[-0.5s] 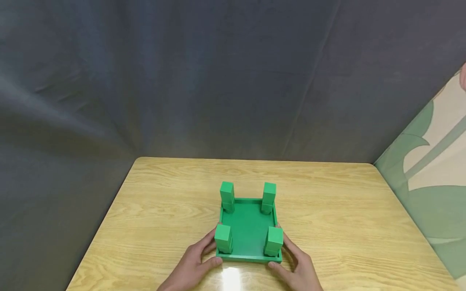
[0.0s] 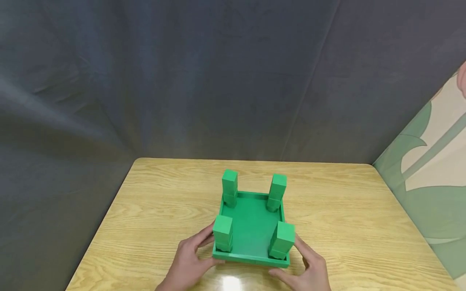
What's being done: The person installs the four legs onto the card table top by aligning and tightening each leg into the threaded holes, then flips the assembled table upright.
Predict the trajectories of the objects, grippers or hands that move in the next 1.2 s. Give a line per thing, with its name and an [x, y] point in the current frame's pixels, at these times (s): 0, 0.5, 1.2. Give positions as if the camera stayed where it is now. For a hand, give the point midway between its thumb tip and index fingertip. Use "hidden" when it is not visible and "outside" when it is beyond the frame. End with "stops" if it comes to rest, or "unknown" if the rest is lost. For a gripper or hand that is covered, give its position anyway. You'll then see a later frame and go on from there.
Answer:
right hand: [282, 249] [294, 239] [305, 234]

